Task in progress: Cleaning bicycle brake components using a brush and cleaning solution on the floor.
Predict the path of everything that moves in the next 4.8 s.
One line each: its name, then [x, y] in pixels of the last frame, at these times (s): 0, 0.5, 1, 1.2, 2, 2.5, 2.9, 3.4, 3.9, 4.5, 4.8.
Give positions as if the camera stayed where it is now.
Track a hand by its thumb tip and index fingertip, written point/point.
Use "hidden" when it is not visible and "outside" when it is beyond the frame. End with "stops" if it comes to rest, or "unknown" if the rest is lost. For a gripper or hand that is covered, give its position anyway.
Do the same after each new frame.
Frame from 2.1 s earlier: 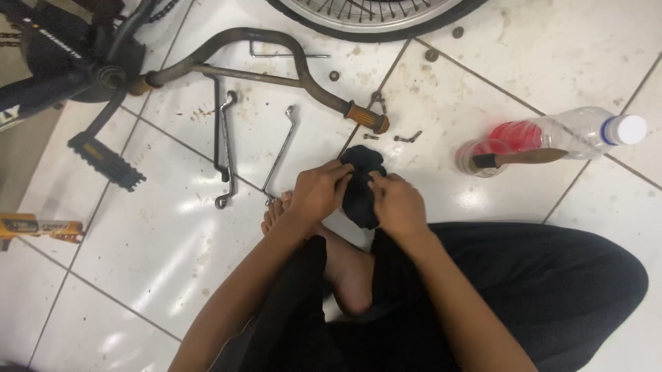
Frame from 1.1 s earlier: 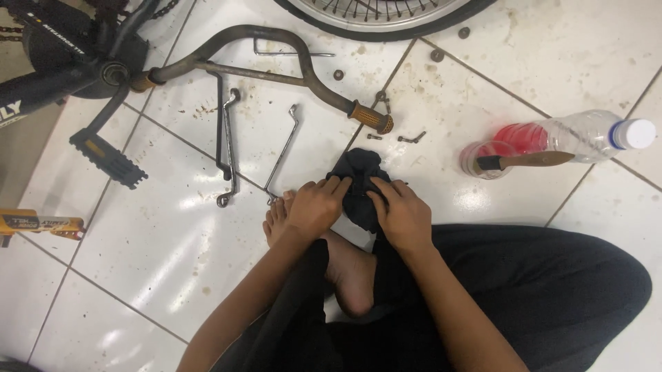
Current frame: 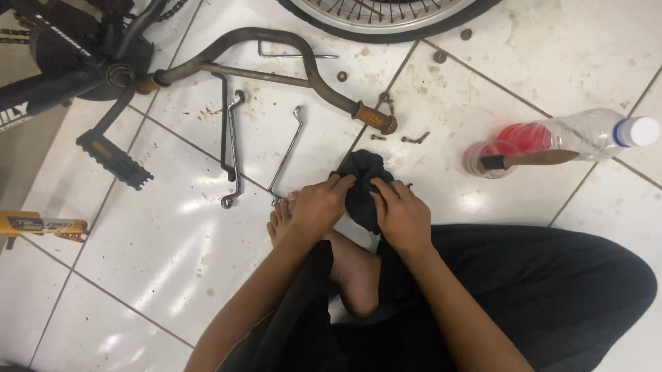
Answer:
left hand: [344, 187]/[352, 178] [344, 181]/[353, 176] [334, 169]/[334, 169] [350, 186]/[349, 183] [353, 195]/[348, 182] [344, 180]/[344, 180] [346, 203]/[348, 201] [336, 185]/[336, 179] [356, 200]/[357, 174] [353, 198]/[358, 184] [351, 198]/[355, 185]
right hand: [374, 192]/[374, 180] [374, 192]/[374, 181] [372, 191]/[372, 179] [374, 192]/[372, 181] [376, 195]/[372, 183] [376, 186]/[375, 181] [370, 193]/[373, 187] [389, 177]/[387, 179] [360, 202]/[363, 180] [359, 206]/[362, 187] [359, 218]/[360, 200]

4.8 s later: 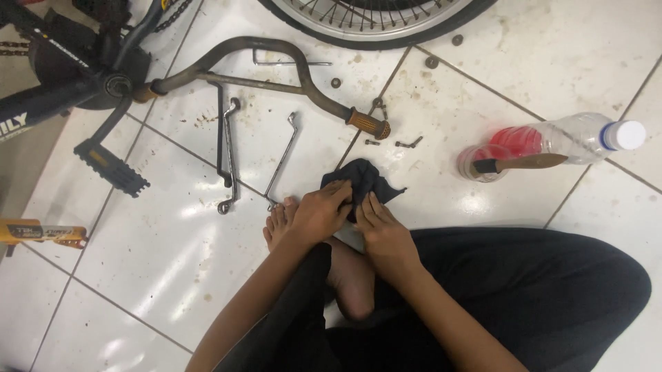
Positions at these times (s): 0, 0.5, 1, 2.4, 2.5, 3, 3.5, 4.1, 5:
left hand: [348, 204]/[352, 190] [343, 190]/[333, 195] [343, 191]/[336, 198] [339, 198]/[333, 204] [342, 195]/[336, 205] [362, 188]/[347, 179] [361, 190]/[346, 185] [361, 194]/[352, 188] [355, 195]/[351, 188]
right hand: [356, 223]/[357, 205] [392, 192]/[389, 187] [384, 204]/[383, 196] [392, 191]/[388, 176] [390, 194]/[388, 179] [376, 199]/[382, 183] [388, 189]/[384, 179] [374, 198]/[387, 181] [361, 205]/[364, 179]

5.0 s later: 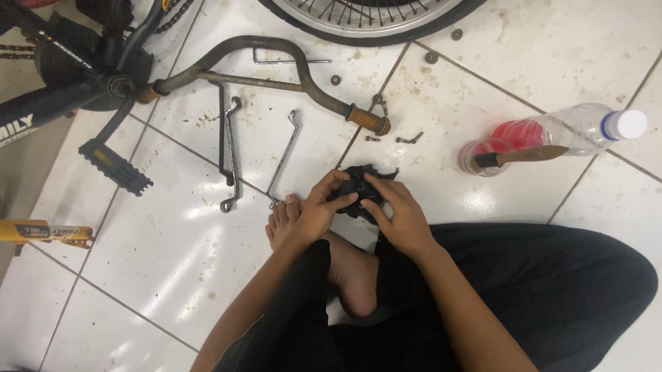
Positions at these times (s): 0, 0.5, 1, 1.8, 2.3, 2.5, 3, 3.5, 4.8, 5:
small black metal clamp plate: [362, 189] [376, 185] [389, 182] [390, 180] [356, 201] [357, 195] [356, 205] [366, 190] [375, 206] [375, 203]
left hand: [358, 192]/[353, 185] [337, 174]/[334, 169] [322, 186]/[319, 154] [334, 225]/[297, 195] [336, 201]/[346, 192] [336, 198]/[345, 197] [337, 219]/[340, 214] [332, 211]/[339, 212] [356, 208]/[357, 204] [352, 211]/[354, 202]
right hand: [364, 201]/[367, 175] [368, 193]/[382, 185] [387, 182]/[395, 182] [381, 187]/[386, 177] [358, 205]/[354, 198] [362, 200]/[359, 193] [357, 214]/[355, 204] [364, 202]/[360, 194] [369, 212]/[366, 188] [372, 212]/[367, 184]

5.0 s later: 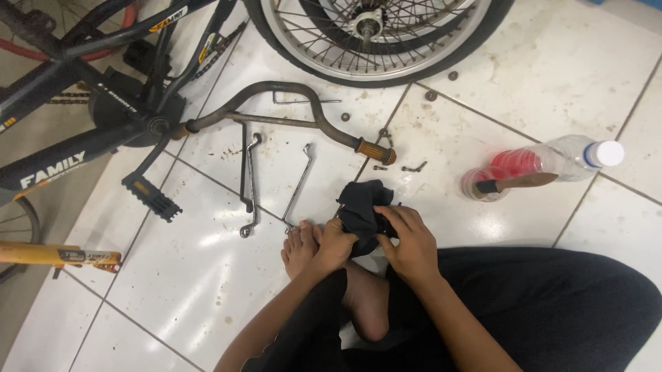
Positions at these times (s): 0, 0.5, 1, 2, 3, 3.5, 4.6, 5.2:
left hand: [363, 234]/[365, 225] [362, 228]/[367, 220] [363, 222]/[363, 226] [369, 226]/[368, 226] [375, 225]/[367, 219] [380, 229]/[372, 223] [351, 219]/[363, 223] [376, 232]/[369, 222]
right hand: [381, 233]/[376, 207] [377, 233]/[375, 206] [370, 238]/[375, 206] [374, 245]/[372, 207] [379, 244]/[374, 210] stops

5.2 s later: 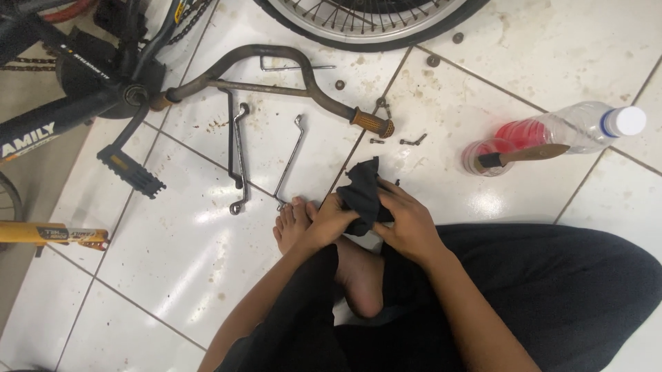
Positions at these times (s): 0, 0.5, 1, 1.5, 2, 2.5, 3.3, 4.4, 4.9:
small black metal clamp plate: hidden [383, 212] [380, 212] [381, 212] [375, 210] [376, 210] [374, 199] hidden hidden
left hand: [371, 212]/[364, 202] [338, 198]/[359, 204] [365, 208]/[358, 220] [345, 196]/[351, 217] [350, 193]/[350, 207] [355, 199]/[354, 207] [330, 200]/[343, 201] [370, 204]/[368, 210] [373, 211]/[368, 211]
right hand: [375, 224]/[368, 190] [371, 226]/[368, 189] [369, 227]/[369, 190] [366, 227]/[370, 191] [365, 227]/[366, 193] [365, 228]/[364, 190] [364, 214]/[370, 180] [374, 214]/[374, 181] [375, 222]/[363, 186]

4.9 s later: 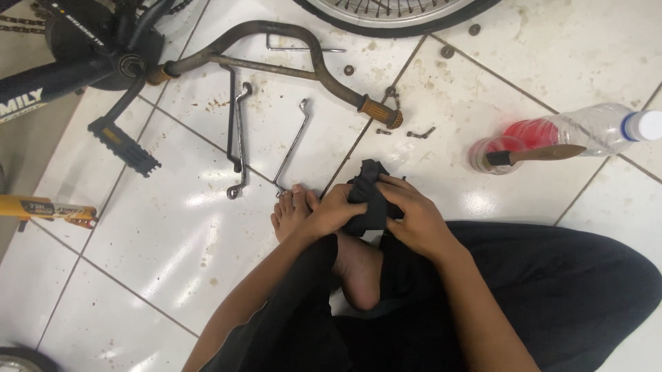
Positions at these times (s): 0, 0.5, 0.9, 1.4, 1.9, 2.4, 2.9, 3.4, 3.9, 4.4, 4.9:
black cloth rag: [370, 196] [373, 200] [366, 191] [362, 188] [366, 192] [366, 192] [361, 192] [362, 192] [362, 185] [362, 180] [372, 182]
small black metal clamp plate: hidden hidden [387, 189] [384, 191] [387, 195] [378, 201] [373, 202] [375, 199] [372, 187] [376, 185] hidden
left hand: [378, 204]/[372, 204] [374, 203]/[376, 202] [348, 175]/[370, 187] [345, 179]/[365, 188] [370, 200]/[372, 192] [364, 191]/[366, 195] [364, 181]/[363, 201] [364, 185]/[366, 194] [353, 173]/[362, 174] [349, 175]/[357, 173] [376, 199]/[375, 196]
right hand: [381, 216]/[371, 178] [372, 220]/[368, 183] [374, 197]/[379, 172] [376, 199]/[376, 174] [387, 193]/[380, 170] [386, 200]/[386, 162] [382, 200]/[384, 161] [383, 199]/[376, 172] [375, 192]/[381, 187] [381, 192]/[384, 184] [391, 197]/[383, 189]

